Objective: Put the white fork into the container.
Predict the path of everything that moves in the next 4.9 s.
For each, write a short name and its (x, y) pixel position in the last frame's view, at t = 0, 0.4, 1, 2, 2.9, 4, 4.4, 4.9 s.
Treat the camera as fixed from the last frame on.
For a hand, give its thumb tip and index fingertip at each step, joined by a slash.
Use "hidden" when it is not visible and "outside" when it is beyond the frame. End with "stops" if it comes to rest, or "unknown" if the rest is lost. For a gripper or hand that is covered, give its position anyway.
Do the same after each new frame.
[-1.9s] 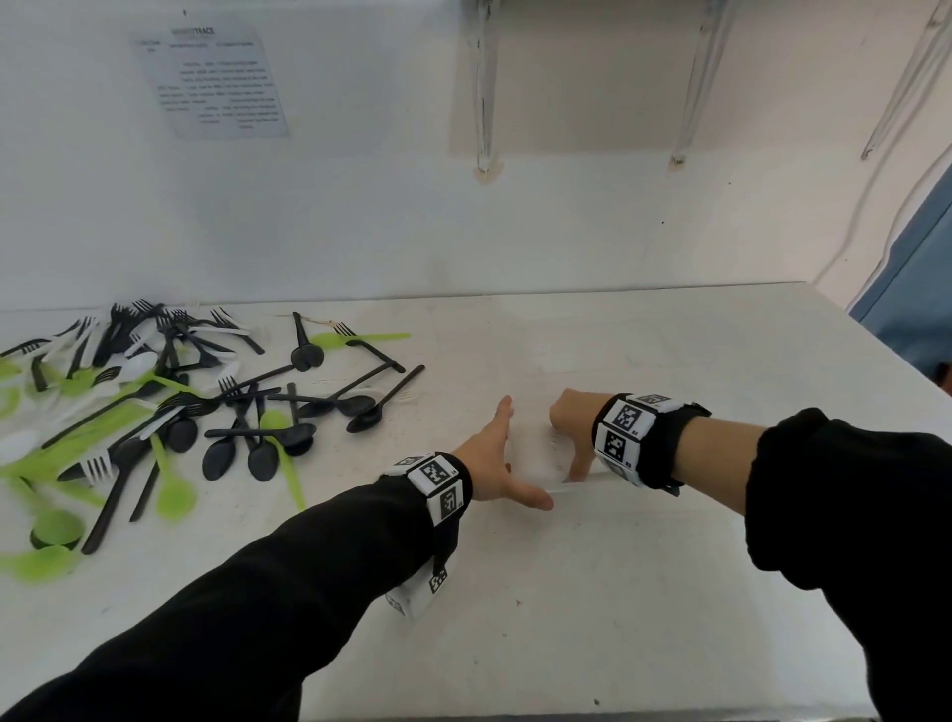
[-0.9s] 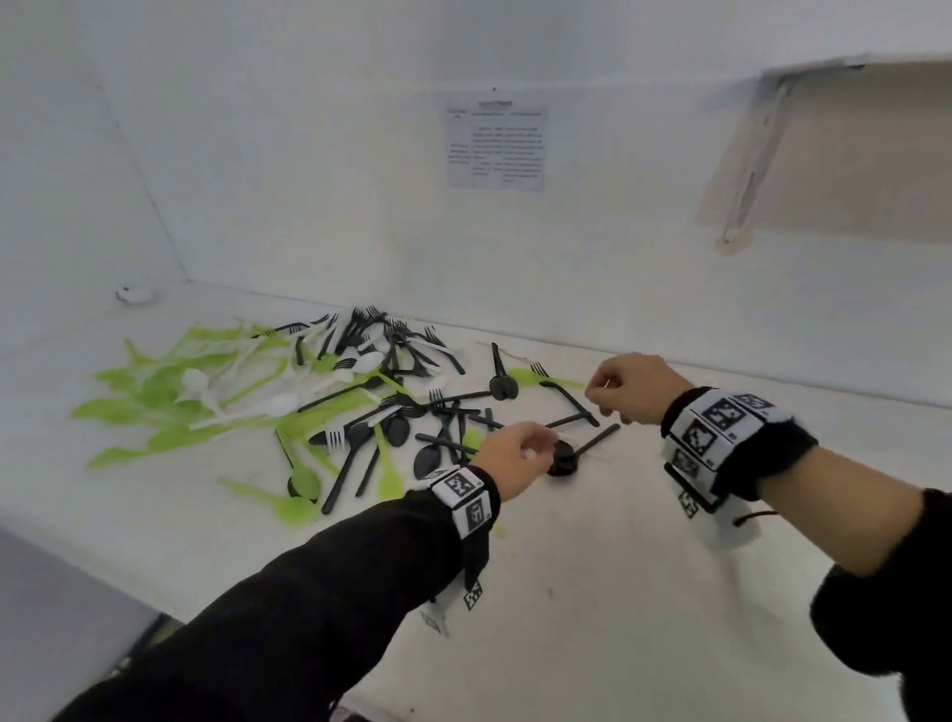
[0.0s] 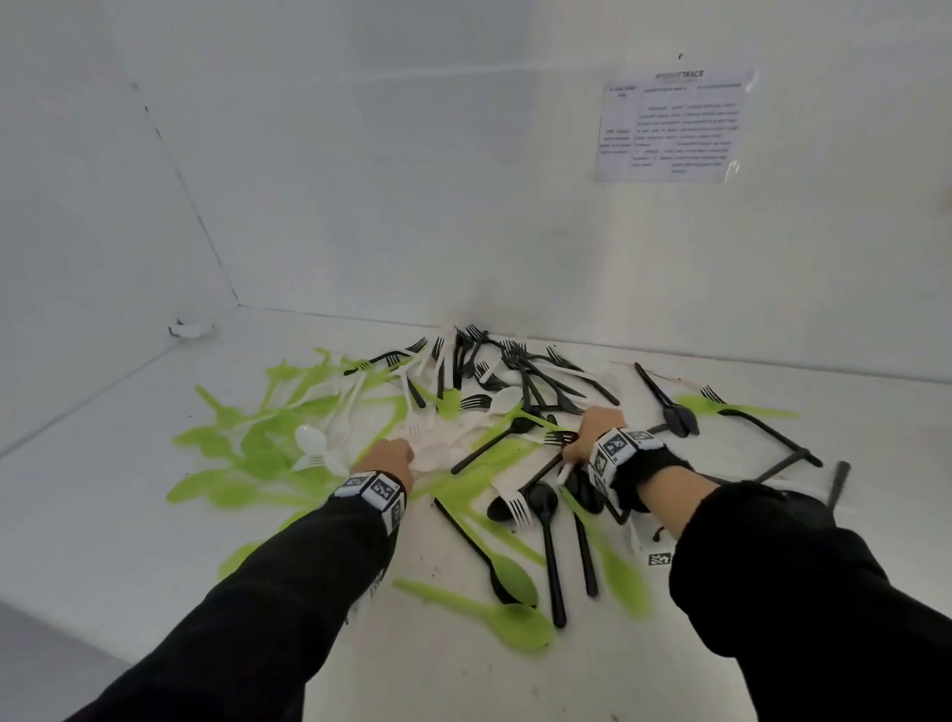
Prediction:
bunch of white plastic spoons: hidden (441, 394) (485, 402) (446, 380) (437, 383) (471, 388) (501, 410) (480, 403)
black plastic spoon: (495, 442) (495, 442) (495, 442) (487, 449) (486, 406) hidden hidden hidden
left hand: (398, 464)/(406, 450) (433, 405)/(426, 396) (471, 411)/(465, 420) (441, 384)/(453, 395) (435, 394)/(443, 405) (459, 392)/(477, 408) (495, 402)/(509, 423) (495, 407)/(501, 421)
right hand: (559, 451)/(587, 444) (580, 415)/(583, 418) (599, 391)/(603, 397) (514, 417)/(513, 418) (526, 417)/(531, 395) (513, 381)/(518, 391) (511, 383)/(526, 375) (523, 386)/(525, 384)

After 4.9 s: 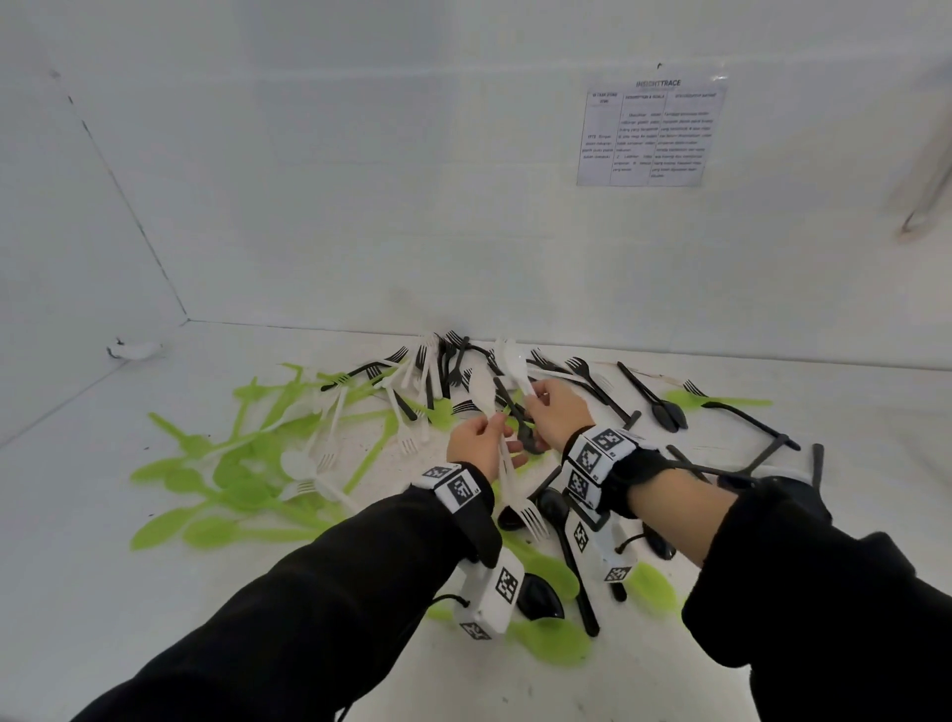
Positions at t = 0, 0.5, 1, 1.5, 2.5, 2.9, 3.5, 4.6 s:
bunch of white plastic spoons: (488, 412) (495, 421) (429, 423) (389, 408) (386, 408) (380, 412) (352, 412) (399, 418)
left hand: (502, 416)/(512, 430) (507, 428)/(518, 432) (432, 429)/(449, 432) (386, 426)/(400, 424) (386, 427)/(399, 423) (382, 430)/(395, 425) (354, 431)/(369, 421) (406, 426)/(418, 435)
right hand: (528, 392)/(527, 390) (508, 429)/(512, 424) (442, 432)/(440, 435) (416, 481)/(422, 478) (438, 460)/(453, 449) (434, 416)/(442, 403) (412, 431)/(422, 428) (408, 422)/(410, 417)

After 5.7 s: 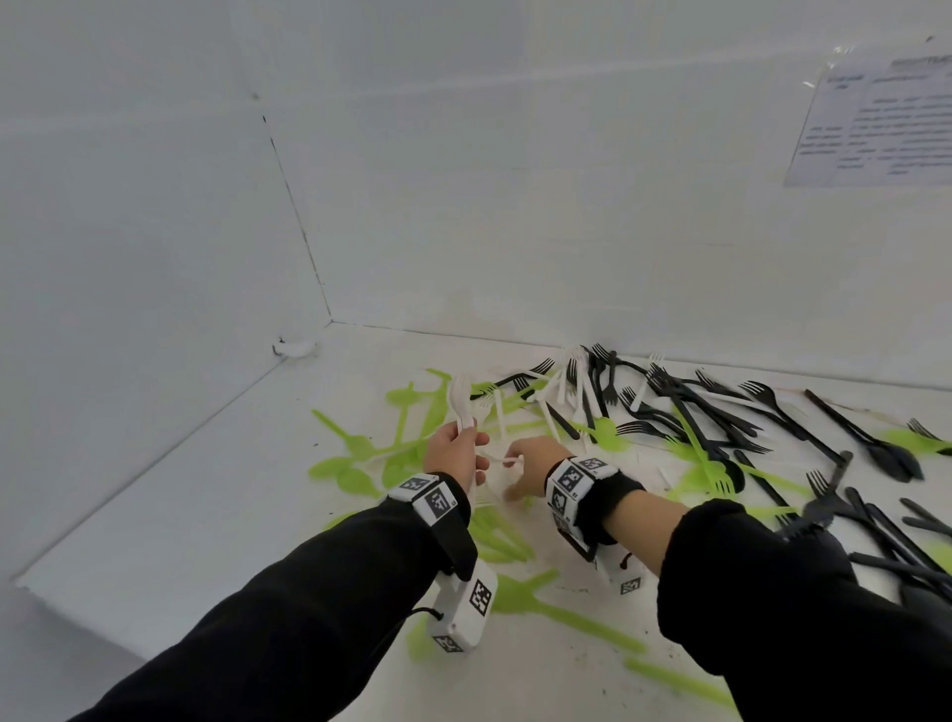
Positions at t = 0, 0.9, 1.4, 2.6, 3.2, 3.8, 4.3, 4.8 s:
bunch of white plastic spoons: (463, 417) (506, 427) (523, 426) (652, 438) (648, 434) (648, 438) (620, 438) (535, 426)
left hand: (471, 428)/(481, 425) (518, 443)/(528, 442) (531, 441)/(543, 438) (654, 448)/(676, 455) (645, 451)/(664, 470) (642, 450)/(661, 457) (626, 444)/(645, 454) (537, 442)/(555, 443)
right hand: (506, 491)/(511, 460) (648, 365)/(638, 368) (630, 406)/(609, 406) (695, 425)/(674, 425) (655, 435)/(652, 441) (645, 438)/(647, 466) (618, 432)/(622, 457) (572, 406)/(552, 379)

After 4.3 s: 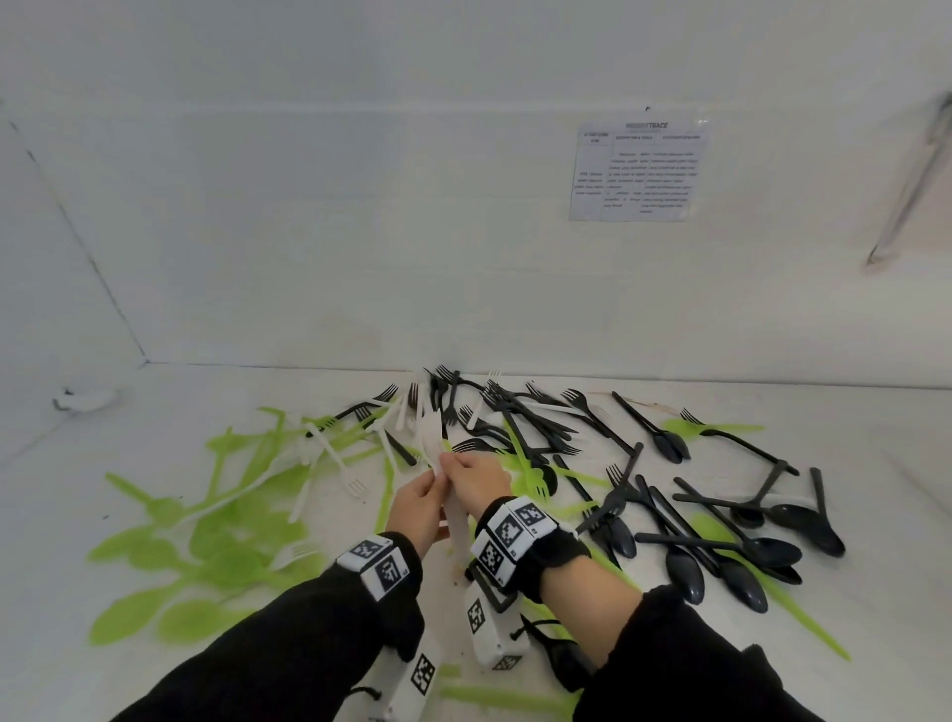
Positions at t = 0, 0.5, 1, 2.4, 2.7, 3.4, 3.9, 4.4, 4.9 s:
bunch of white plastic spoons: (439, 462) (357, 461) (360, 455) (379, 466) (383, 473) (474, 448) (480, 442) (476, 439) (492, 414)
left hand: (443, 468)/(462, 474) (359, 478)/(378, 475) (363, 468)/(380, 470) (384, 480)/(402, 475) (390, 487)/(407, 486) (477, 463)/(491, 460) (483, 457)/(497, 452) (488, 452)/(499, 449) (505, 426)/(513, 432)
right hand: (440, 455)/(440, 481) (402, 434)/(385, 407) (400, 438)/(401, 435) (477, 413)/(492, 415) (461, 446)/(453, 423) (535, 426)/(531, 425) (538, 434)/(539, 423) (580, 386)/(577, 388) (553, 412)/(547, 407)

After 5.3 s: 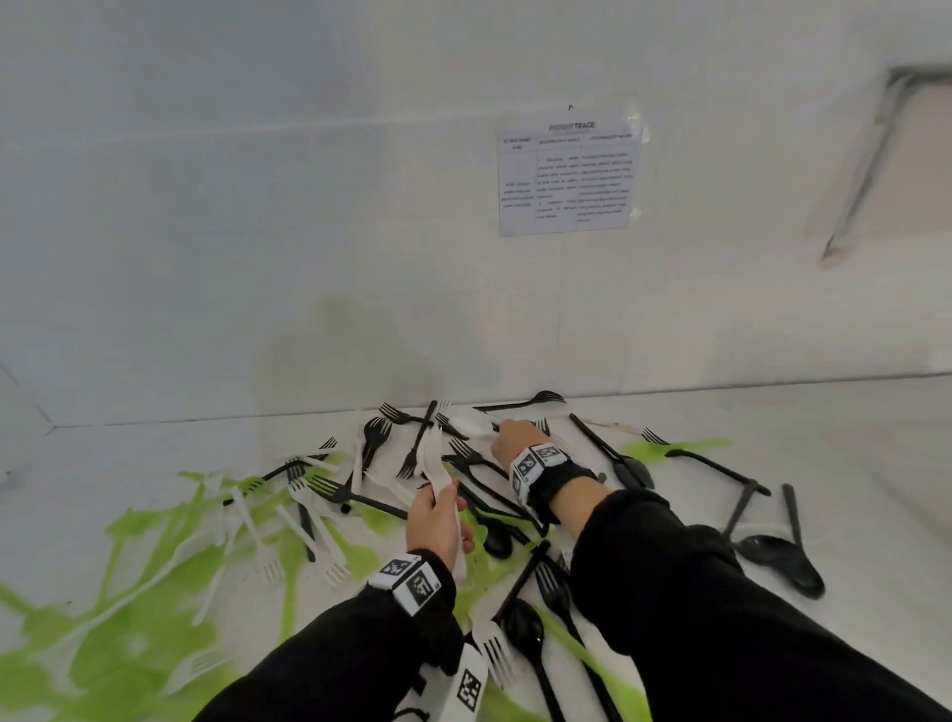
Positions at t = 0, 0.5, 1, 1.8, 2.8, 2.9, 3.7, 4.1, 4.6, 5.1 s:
bunch of white plastic spoons: (436, 470) (441, 492) (470, 509) (394, 578) (415, 634) (430, 623) (760, 579) outside outside outside
left hand: (452, 482)/(460, 493) (451, 499)/(466, 501) (486, 517)/(493, 504) (397, 575)/(421, 566) (419, 659)/(441, 651) (428, 656)/(458, 664) (790, 585)/(800, 594) outside/(944, 557) outside outside
right hand: (503, 436)/(508, 434) (473, 494)/(476, 494) (490, 539)/(476, 503) (404, 594)/(412, 573) (430, 644)/(429, 614) (442, 640)/(435, 608) (811, 619)/(762, 568) outside outside outside

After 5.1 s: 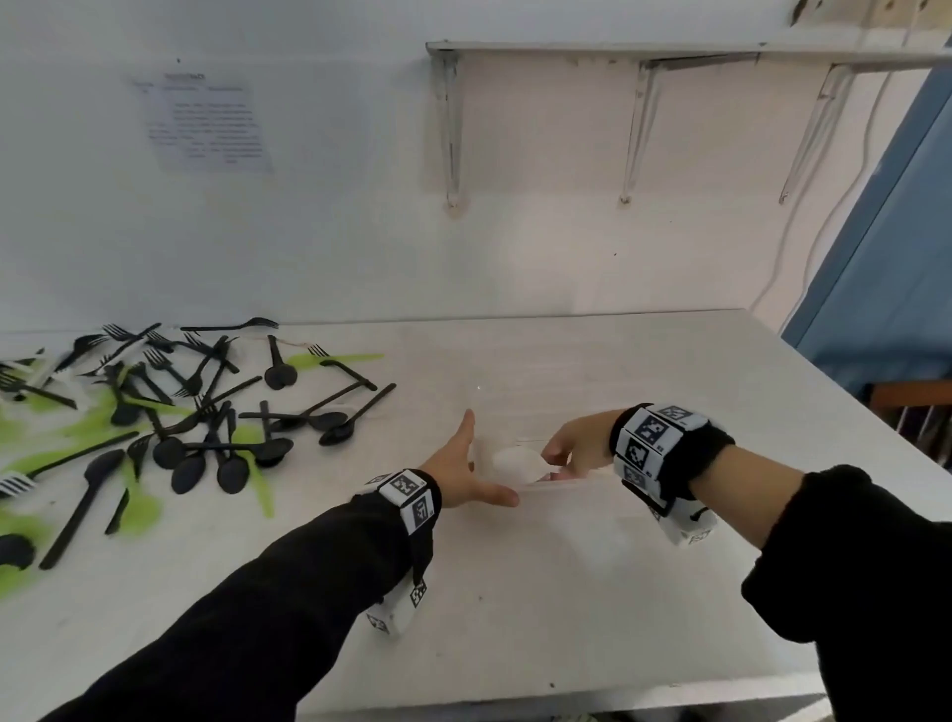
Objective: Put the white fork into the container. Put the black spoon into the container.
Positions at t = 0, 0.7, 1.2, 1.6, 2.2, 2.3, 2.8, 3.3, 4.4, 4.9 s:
black plastic spoon: (357, 415) (357, 415) (357, 415) (357, 415) (352, 423) (354, 426) (351, 389) (327, 401) (256, 368) hidden
bunch of black plastic spoons: hidden hidden hidden hidden hidden hidden (249, 396) (192, 393) (208, 394) (188, 401)
left hand: (515, 500)/(464, 412) (514, 501)/(462, 413) (516, 501)/(464, 412) (518, 502)/(463, 413) (257, 424)/(280, 406) (244, 432)/(271, 412) (245, 402)/(243, 394) (182, 396)/(198, 408) (201, 398)/(224, 409) (182, 406)/(200, 414)
right hand: (557, 472)/(574, 467) (546, 469)/(538, 467) (534, 477)/(518, 432) (525, 472)/(510, 425) (350, 400)/(347, 402) (349, 414)/(349, 408) (329, 394)/(335, 400) (315, 407)/(313, 407) (223, 385)/(216, 393) (236, 395)/(244, 391)

